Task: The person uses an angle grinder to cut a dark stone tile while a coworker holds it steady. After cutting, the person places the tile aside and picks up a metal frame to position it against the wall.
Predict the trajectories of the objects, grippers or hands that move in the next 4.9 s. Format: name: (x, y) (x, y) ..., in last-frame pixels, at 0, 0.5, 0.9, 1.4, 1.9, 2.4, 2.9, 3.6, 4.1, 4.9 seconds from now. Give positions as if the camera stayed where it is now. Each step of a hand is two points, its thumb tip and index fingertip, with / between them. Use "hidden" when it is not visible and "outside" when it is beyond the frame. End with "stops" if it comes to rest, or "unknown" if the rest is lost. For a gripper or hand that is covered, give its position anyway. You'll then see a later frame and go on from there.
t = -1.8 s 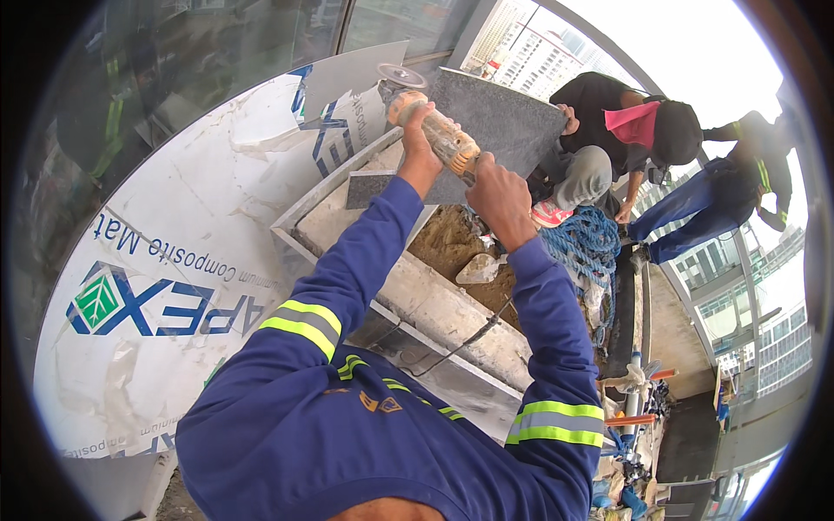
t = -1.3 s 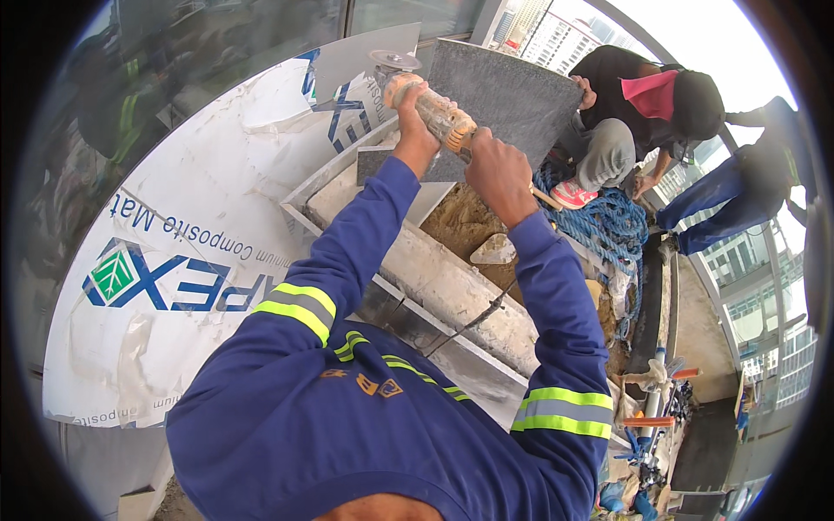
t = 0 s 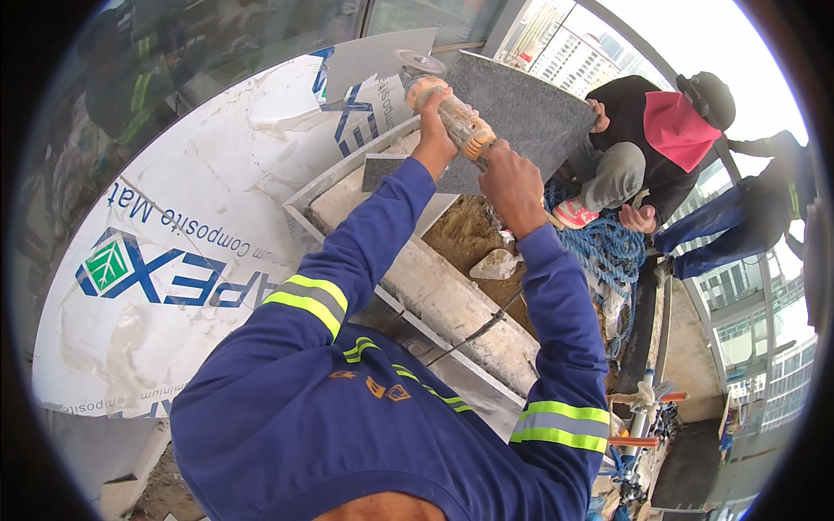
dusty orange angle grinder: (452, 115) (455, 113) (455, 114) (457, 112) (467, 116) (463, 106) (465, 111) (464, 99) (471, 106) (464, 97)
left hand: (446, 90)/(451, 95) (447, 89)/(450, 93) (449, 90)/(455, 96) (450, 87)/(455, 93) (457, 89)/(463, 95) (453, 81)/(458, 86) (456, 83)/(462, 89) (454, 70)/(457, 77) (463, 79)/(465, 85) (456, 69)/(457, 76)
right hand: (493, 170)/(501, 161) (497, 168)/(506, 158) (500, 170)/(509, 160) (503, 165)/(509, 154) (518, 166)/(525, 152) (512, 150)/(514, 138) (516, 155)/(521, 145) (514, 144)/(519, 134) (523, 162)/(532, 146) (517, 142)/(520, 130)

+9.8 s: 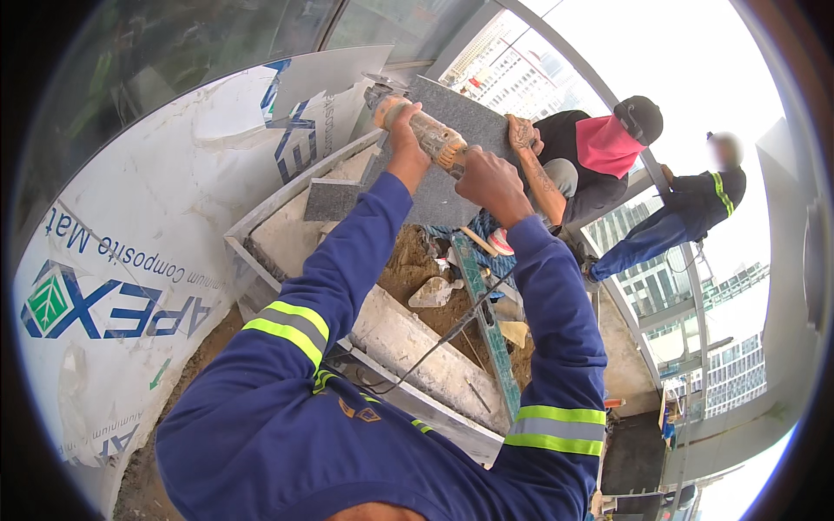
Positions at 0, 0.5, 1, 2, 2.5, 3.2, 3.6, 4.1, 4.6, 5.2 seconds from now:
dusty orange angle grinder: (422, 130) (422, 134) (412, 131) (408, 136) (408, 136) (412, 134) (413, 134) (402, 136) (417, 137) (424, 133)
right hand: (469, 179)/(475, 167) (470, 187)/(479, 173) (466, 183)/(472, 171) (431, 199)/(446, 189) (432, 199)/(447, 190) (436, 197)/(451, 186) (444, 195)/(456, 185) (436, 197)/(448, 186) (445, 198)/(457, 188) (470, 184)/(478, 170)

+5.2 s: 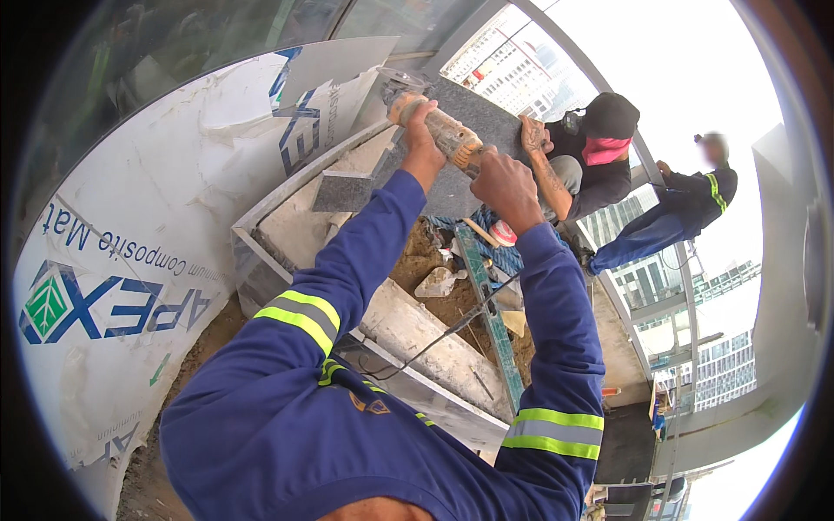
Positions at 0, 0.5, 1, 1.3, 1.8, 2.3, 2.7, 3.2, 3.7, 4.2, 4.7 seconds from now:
right hand: (485, 179)/(492, 166) (500, 169)/(504, 157) (507, 168)/(511, 157) (498, 173)/(506, 157) (463, 189)/(476, 176) (456, 192)/(471, 182) (461, 197)/(478, 182) (478, 188)/(486, 178) stops

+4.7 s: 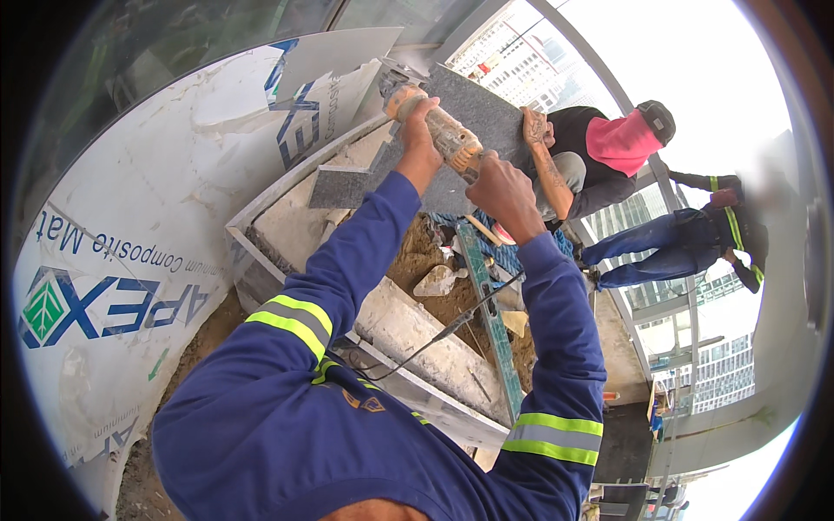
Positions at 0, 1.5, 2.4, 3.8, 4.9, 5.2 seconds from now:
dusty orange angle grinder: (437, 125) (434, 121) (425, 110) (425, 108) (436, 114) (438, 119)
left hand: (434, 99)/(432, 104) (433, 93)/(431, 96) (433, 86)/(423, 90) (428, 82)/(420, 87) (438, 88)/(430, 92) (440, 93)/(430, 98)
right hand: (480, 186)/(491, 172) (482, 179)/(490, 166) (461, 181)/(474, 170) (453, 175)/(468, 165) (473, 177)/(489, 163) (471, 185)/(485, 172)

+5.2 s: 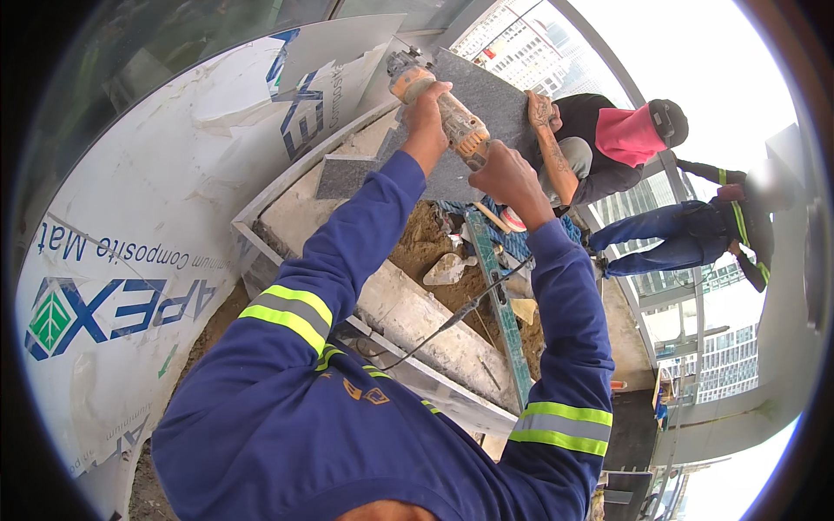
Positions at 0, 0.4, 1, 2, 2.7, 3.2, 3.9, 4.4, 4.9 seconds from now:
dusty orange angle grinder: (443, 109) (437, 103) (425, 112) (442, 109) (443, 113) (443, 115) (436, 111) (438, 108) (428, 100)
left hand: (444, 83)/(434, 87) (441, 76)/(433, 81) (423, 84)/(420, 88) (435, 82)/(436, 85) (441, 89)/(437, 90) (440, 90)/(433, 93) (438, 86)/(434, 89) (438, 81)/(431, 86) (442, 79)/(424, 80)
right hand: (478, 177)/(493, 163) (477, 168)/(493, 158) (471, 173)/(480, 159) (503, 156)/(505, 145) (491, 173)/(501, 159) (491, 177)/(501, 163) (485, 172)/(492, 161) (475, 168)/(485, 155) (449, 169)/(462, 164)

